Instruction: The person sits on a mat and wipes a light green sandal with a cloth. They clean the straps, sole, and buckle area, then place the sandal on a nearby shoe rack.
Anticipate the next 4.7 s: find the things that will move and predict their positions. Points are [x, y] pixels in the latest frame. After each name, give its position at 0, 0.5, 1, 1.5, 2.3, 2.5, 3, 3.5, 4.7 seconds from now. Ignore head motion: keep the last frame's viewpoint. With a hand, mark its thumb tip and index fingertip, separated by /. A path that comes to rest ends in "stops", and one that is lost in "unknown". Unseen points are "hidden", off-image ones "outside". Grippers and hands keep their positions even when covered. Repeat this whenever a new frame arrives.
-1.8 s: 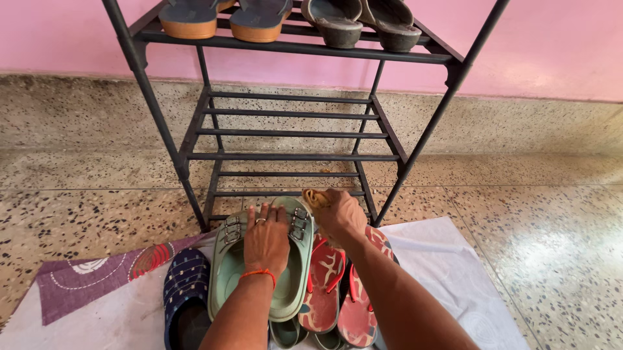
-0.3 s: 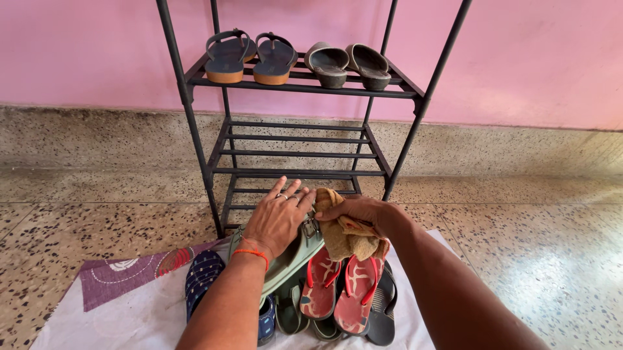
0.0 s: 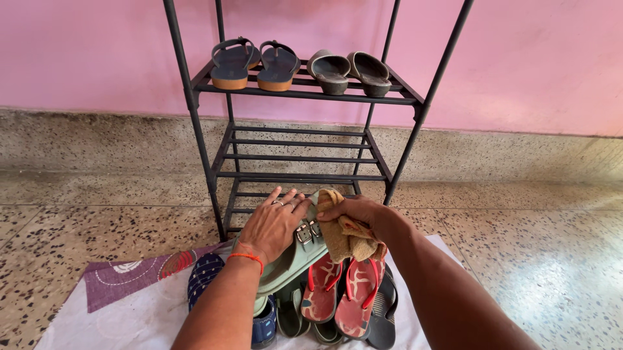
light green buckled sandal: [297, 248] [302, 261] [301, 234] [284, 225] [294, 226] [291, 218] [314, 217] [322, 213] [341, 211]
tan cleaning cloth: [346, 233] [347, 228] [367, 167] [298, 196] [313, 206] [331, 229] [318, 174] [340, 170] [379, 178]
left hand: [287, 215]/[308, 196] [288, 226]/[312, 198] [278, 208]/[298, 181] [276, 194]/[263, 168] [268, 197]/[267, 175] [267, 193]/[270, 163] [302, 179]/[296, 168] [308, 182]/[307, 157] [316, 195]/[331, 149]
right hand: [320, 219]/[327, 218] [326, 214]/[329, 211] [368, 154]/[376, 147] [309, 205]/[294, 185] [316, 205]/[306, 188] [329, 210]/[319, 202] [322, 192]/[322, 170] [345, 177]/[349, 160] [366, 170]/[366, 174]

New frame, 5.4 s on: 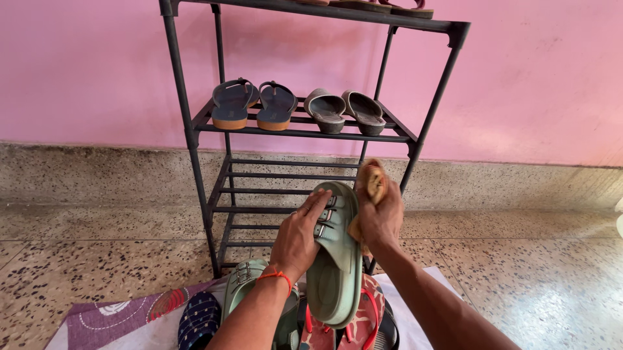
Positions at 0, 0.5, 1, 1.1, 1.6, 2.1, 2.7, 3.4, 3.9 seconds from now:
light green buckled sandal: [333, 253] [310, 239] [322, 248] [318, 247] [302, 243] [321, 264] [309, 279] [319, 248] [319, 258]
tan cleaning cloth: [371, 190] [328, 222] [341, 204] [334, 210] [329, 255] [363, 213] [354, 245] [364, 227] [367, 231]
left hand: [302, 229]/[328, 190] [290, 214]/[292, 180] [299, 220]/[309, 186] [293, 217]/[300, 184] [275, 218]/[282, 186] [292, 232]/[322, 203] [290, 227]/[318, 198] [306, 241]/[300, 214] [290, 241]/[293, 205]
right hand: [355, 189]/[370, 188] [333, 229]/[328, 209] [349, 214]/[346, 195] [338, 218]/[337, 202] [338, 247]/[327, 226] [360, 202]/[359, 202] [336, 252]/[340, 247] [346, 233]/[362, 219] [349, 234]/[352, 227]

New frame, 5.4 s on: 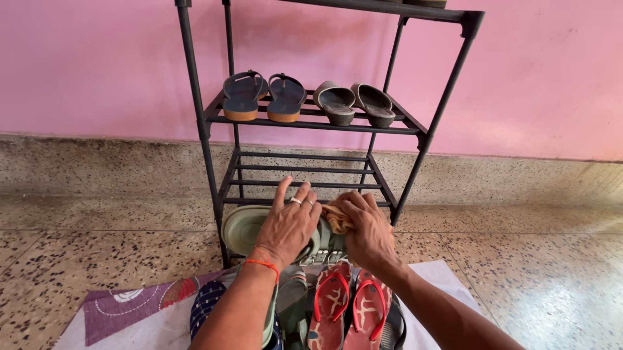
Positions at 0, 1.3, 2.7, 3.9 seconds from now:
light green buckled sandal: [282, 231] [278, 228] [308, 223] [300, 224]
tan cleaning cloth: [338, 218] [334, 210] [356, 197] [371, 216]
left hand: [310, 213]/[313, 203] [307, 214]/[315, 206] [300, 222]/[307, 196] [288, 207]/[308, 202]
right hand: [354, 228]/[336, 204] [339, 214]/[327, 201] [363, 196]/[357, 187] [376, 207]/[369, 198]

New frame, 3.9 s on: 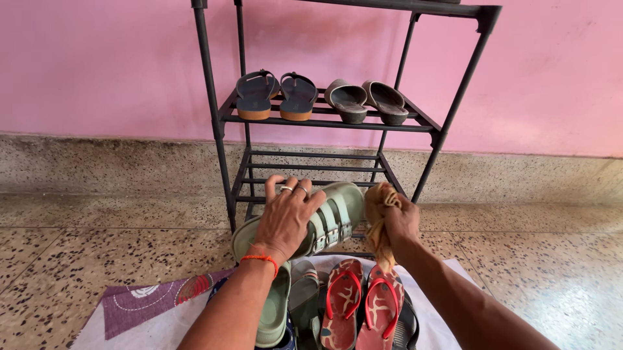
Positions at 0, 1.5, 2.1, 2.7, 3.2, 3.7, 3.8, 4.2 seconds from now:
light green buckled sandal: [310, 222] [326, 210] [319, 201] [301, 187] [317, 225] [325, 230] [323, 229] [327, 241]
tan cleaning cloth: [380, 214] [354, 223] [350, 246] [342, 264] [363, 231] [362, 202] [347, 225] [347, 241]
left hand: [297, 204]/[317, 199] [316, 208]/[302, 220] [329, 217]/[286, 195] [304, 214]/[298, 179] [313, 239]/[319, 211] [304, 234]/[319, 209] [298, 232]/[317, 207] [309, 256]/[317, 215]
right hand: [385, 205]/[378, 195] [348, 210]/[348, 213] [338, 233]/[333, 227] [329, 259]/[321, 248] [356, 216]/[360, 217] [349, 202]/[357, 189] [336, 229]/[337, 200] [340, 248]/[341, 226]

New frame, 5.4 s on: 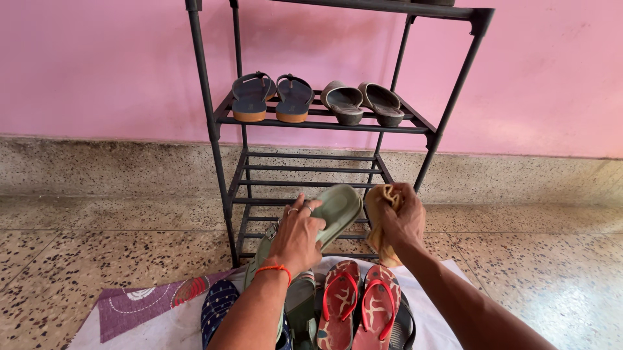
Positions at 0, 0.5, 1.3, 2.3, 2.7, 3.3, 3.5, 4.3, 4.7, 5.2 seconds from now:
light green buckled sandal: [316, 224] [327, 230] [328, 222] [321, 237] [326, 260] [316, 239] [334, 219] [315, 213] [339, 219] [314, 209]
tan cleaning cloth: [382, 214] [358, 191] [348, 195] [385, 186] [388, 225] [339, 212] [361, 180] [336, 190] [366, 169] [364, 198]
left hand: [313, 246]/[321, 233] [339, 224]/[335, 212] [332, 210]/[329, 201] [332, 209]/[319, 210] [337, 223]/[326, 218] [324, 194]/[317, 204] [344, 183]/[329, 194] [332, 150]/[325, 168] [351, 154]/[341, 174] [294, 154]/[290, 171]
right hand: [380, 196]/[389, 192] [362, 222]/[351, 195] [361, 220]/[351, 196] [401, 193]/[391, 185] [400, 212]/[390, 204] [341, 211]/[342, 201] [362, 183]/[365, 173] [351, 209]/[345, 201] [374, 173]/[368, 172] [370, 181]/[359, 184]

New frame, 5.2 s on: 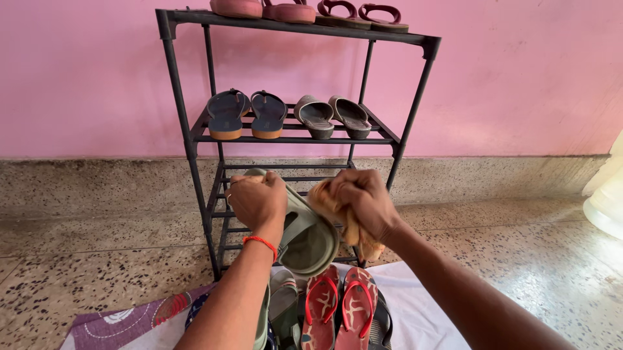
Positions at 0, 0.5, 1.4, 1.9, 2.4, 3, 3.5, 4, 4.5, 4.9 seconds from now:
light green buckled sandal: [294, 224] [306, 233] [333, 248] [330, 223] [308, 210] [315, 226] [310, 212] [302, 226] [307, 221] [292, 211]
tan cleaning cloth: [339, 212] [330, 208] [364, 203] [375, 162] [371, 210] [375, 228] [376, 163] [314, 193] [321, 176] [315, 211]
left hand: [272, 173]/[269, 188] [286, 176]/[286, 197] [299, 232]/[339, 202] [318, 203]/[327, 179] [287, 201]/[299, 174] [318, 185]/[319, 170] [287, 170]/[284, 162] [286, 172]/[284, 171] [288, 174]/[286, 157] [264, 169]/[263, 167]
right hand: [343, 196]/[334, 199] [334, 226]/[316, 198] [366, 222]/[354, 200] [377, 169]/[371, 155] [350, 195]/[347, 185] [353, 214]/[349, 210] [374, 139]/[376, 138] [324, 208]/[317, 182] [332, 194]/[325, 166] [323, 219]/[314, 214]

